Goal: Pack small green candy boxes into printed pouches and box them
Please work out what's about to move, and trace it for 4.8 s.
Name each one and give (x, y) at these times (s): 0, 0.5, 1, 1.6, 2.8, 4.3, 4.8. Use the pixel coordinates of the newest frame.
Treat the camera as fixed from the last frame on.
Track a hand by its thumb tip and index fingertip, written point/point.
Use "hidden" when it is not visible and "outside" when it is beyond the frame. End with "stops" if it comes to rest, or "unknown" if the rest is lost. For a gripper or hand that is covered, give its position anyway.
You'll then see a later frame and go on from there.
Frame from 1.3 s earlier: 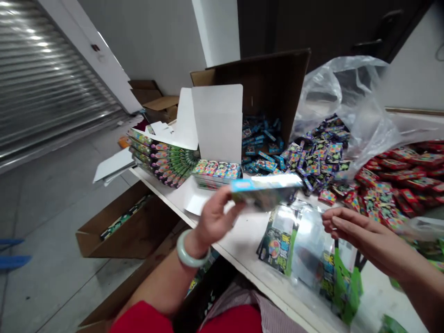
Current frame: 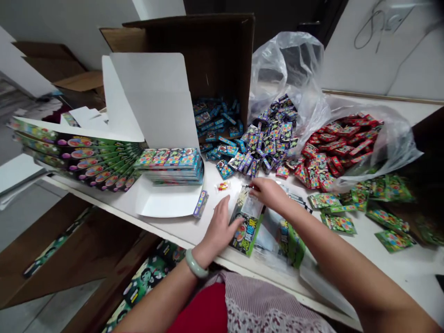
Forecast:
black and green printed candy box: (246, 224) (255, 196) (250, 207) (256, 221) (270, 257) (273, 259) (275, 252)
left hand: (241, 217)/(235, 198) (248, 199)/(251, 187) (246, 191)/(250, 189) (247, 195)/(246, 189) (264, 216)/(262, 216) (262, 222)/(263, 220) (262, 211)/(261, 209)
right hand: (250, 192)/(249, 189) (261, 192)/(256, 193) (255, 212)/(256, 205) (263, 235)/(263, 229) (291, 226)/(289, 224) (285, 229)/(284, 226) (333, 238)/(332, 238)

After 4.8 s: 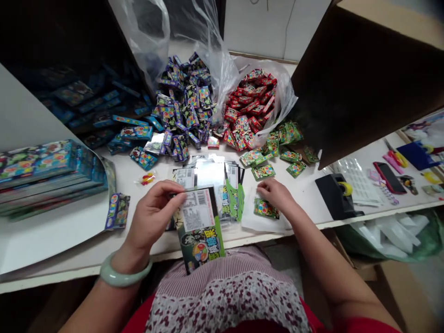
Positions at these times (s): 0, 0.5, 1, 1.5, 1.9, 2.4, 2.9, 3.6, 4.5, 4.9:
black and green printed candy box: (199, 229) (202, 229) (193, 236) (192, 234) (186, 220) (188, 186) (198, 186) (193, 182) (198, 193) (199, 200)
small green candy box: (264, 172) (264, 172) (264, 172) (264, 172) (264, 172) (263, 171) (258, 176) (265, 167) (229, 187) (228, 191)
left hand: (183, 195)/(181, 193) (192, 196)/(186, 194) (187, 198)/(187, 200) (191, 200)/(184, 199) (165, 184)/(165, 179) (166, 192)/(155, 182) (192, 198)/(192, 176) (195, 194)/(193, 164) (195, 212)/(193, 174) (196, 221)/(198, 182)
right hand: (261, 189)/(260, 190) (258, 183)/(261, 188) (190, 190)/(200, 194) (190, 194)/(195, 194) (226, 181)/(223, 179) (262, 172)/(267, 165) (262, 183)/(259, 170) (279, 175)/(274, 166) (238, 202)/(220, 181) (236, 202)/(218, 186)

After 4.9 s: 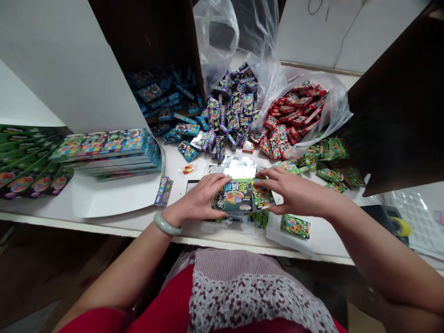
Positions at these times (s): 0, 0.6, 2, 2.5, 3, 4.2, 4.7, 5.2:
black and green printed candy box: (232, 196) (230, 190) (220, 185) (215, 182) (217, 185) (229, 192) (219, 187) (210, 184)
small red candy box: hidden hidden (276, 147) (275, 148) (263, 174) (250, 189) hidden hidden
left hand: (227, 215)/(234, 179) (227, 212)/(230, 174) (220, 201)/(218, 169) (215, 198)/(212, 167) (218, 203)/(215, 169) (226, 214)/(227, 175) (221, 205)/(216, 170) (210, 203)/(205, 169)
right hand: (269, 206)/(253, 187) (264, 204)/(255, 183) (273, 148)/(275, 142) (271, 150)/(271, 148) (263, 181)/(260, 164) (249, 209)/(240, 175) (255, 165)/(252, 158) (242, 128)/(246, 123)

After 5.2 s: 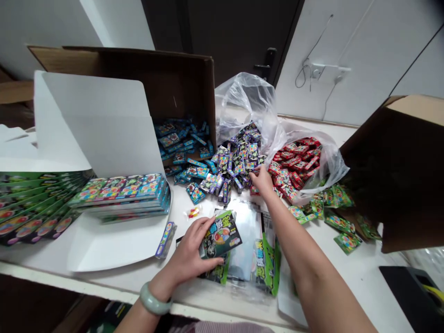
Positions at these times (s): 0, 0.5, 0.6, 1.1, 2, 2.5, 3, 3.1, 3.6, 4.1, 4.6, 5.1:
black and green printed candy box: (220, 235) (217, 235) (217, 233) (213, 236) (230, 247) (232, 248) (232, 247) (228, 248) (203, 263) (198, 252) (212, 240) (222, 239)
small purple candy box: (253, 173) (262, 207) (264, 216) (261, 227) (264, 247) (259, 242) hidden hidden hidden hidden hidden hidden
small blue candy box: (196, 192) (196, 192) (196, 192) (196, 192) (196, 192) (196, 192) (196, 192) (196, 192) (195, 196) (235, 208) (255, 232) (256, 231)
left hand: (218, 258)/(216, 219) (217, 253)/(213, 217) (217, 254)/(214, 217) (217, 256)/(212, 219) (227, 270)/(231, 227) (230, 277)/(232, 228) (232, 278)/(229, 227) (230, 286)/(225, 230) (206, 310)/(201, 239) (203, 290)/(196, 233) (217, 264)/(211, 223) (223, 267)/(218, 224)
right hand: (251, 174)/(254, 169) (270, 202)/(268, 197) (268, 210)/(269, 205) (264, 240)/(257, 234) (275, 266)/(254, 239) (268, 260)/(250, 233) (254, 248)/(245, 231) (253, 226)/(246, 216) (195, 197)/(188, 197) (238, 203)/(238, 199) (253, 231)/(256, 217) (252, 239)/(256, 216)

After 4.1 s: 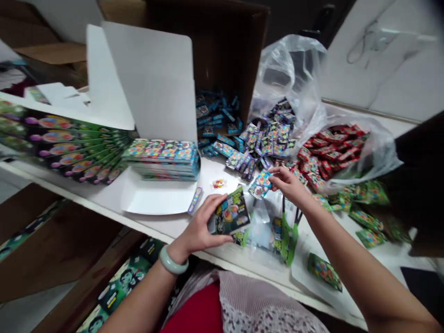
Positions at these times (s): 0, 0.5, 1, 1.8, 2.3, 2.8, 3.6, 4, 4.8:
black and green printed candy box: (231, 214) (242, 207) (249, 209) (259, 220) (262, 215) (267, 238) (267, 241) (270, 243) (270, 240)
small blue candy box: (261, 185) (276, 211) (277, 210) (290, 218) (276, 211) hidden hidden hidden hidden
left hand: (234, 244)/(230, 198) (245, 228)/(241, 192) (249, 232)/(248, 194) (257, 246)/(263, 202) (259, 238)/(258, 199) (262, 223)/(255, 196) (266, 203)/(265, 197) (273, 205)/(270, 205) (267, 211)/(270, 206)
right hand: (267, 180)/(265, 177) (275, 209)/(279, 198) (273, 215)/(279, 197) (302, 235)/(282, 208) (280, 230)/(279, 206) (285, 221)/(294, 208) (288, 212)/(291, 205) (285, 213)/(286, 212) (289, 218)/(286, 214)

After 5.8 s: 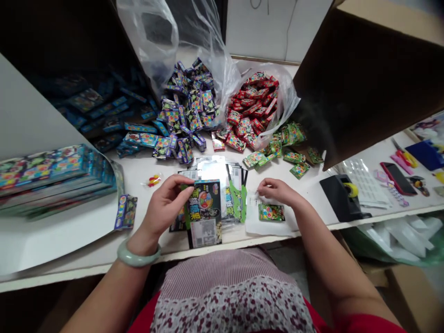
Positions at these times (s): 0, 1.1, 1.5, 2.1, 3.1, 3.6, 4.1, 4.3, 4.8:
black and green printed candy box: (205, 214) (197, 219) (197, 222) outside hidden hidden hidden hidden hidden
black and green printed candy box: (181, 211) (181, 211) (181, 211) (181, 211) (185, 207) (164, 199) (158, 205) (157, 220) (174, 237)
left hand: (192, 188)/(192, 183) (198, 188)/(191, 186) (189, 220)/(192, 204) (3, 198)/(17, 170) (195, 222)/(178, 192) (156, 190)/(163, 186) (152, 194)/(158, 185) (151, 202)/(162, 192) (164, 226)/(170, 211)
right hand: (258, 188)/(260, 191) (196, 181)/(204, 182) (197, 184)/(201, 185) (195, 206)/(200, 210) (186, 197)/(182, 178) (177, 183)/(180, 183) (179, 180)/(181, 154) (172, 222)/(178, 203) (182, 245)/(199, 232)

